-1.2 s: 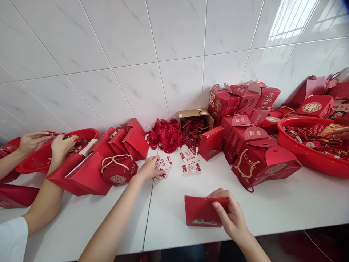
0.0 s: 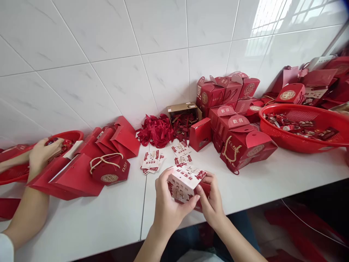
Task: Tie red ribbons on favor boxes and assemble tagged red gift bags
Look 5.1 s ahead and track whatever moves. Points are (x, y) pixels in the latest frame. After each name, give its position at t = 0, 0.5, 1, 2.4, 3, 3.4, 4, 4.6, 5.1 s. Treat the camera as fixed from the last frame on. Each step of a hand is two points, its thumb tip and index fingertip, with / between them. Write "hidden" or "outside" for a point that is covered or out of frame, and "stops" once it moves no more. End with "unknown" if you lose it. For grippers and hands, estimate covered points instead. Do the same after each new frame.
small red favor box: (201, 196) (191, 194) (193, 194) (212, 181) (211, 178) (212, 178) (213, 174) stops
white printed tag card: (184, 182) (192, 192) (193, 193) (211, 178) (211, 175) stops
tan handle strap: hidden hidden hidden hidden hidden (192, 121) (223, 253) (231, 249) (226, 212)
left hand: (195, 193)/(174, 169) (187, 183)/(181, 175) (185, 183)/(184, 178) (177, 120)/(174, 118) (177, 120)/(174, 119) (177, 132)/(176, 134) (205, 220)/(214, 228) (210, 220)/(223, 229) (215, 206)/(220, 210)
right hand: (200, 186)/(199, 181) (200, 188)/(198, 182) (203, 186)/(200, 184) (214, 178)/(216, 177) (215, 175)/(218, 174) (214, 172)/(217, 173) (220, 219)/(217, 210) (219, 217)/(219, 222) (221, 218)/(220, 206)

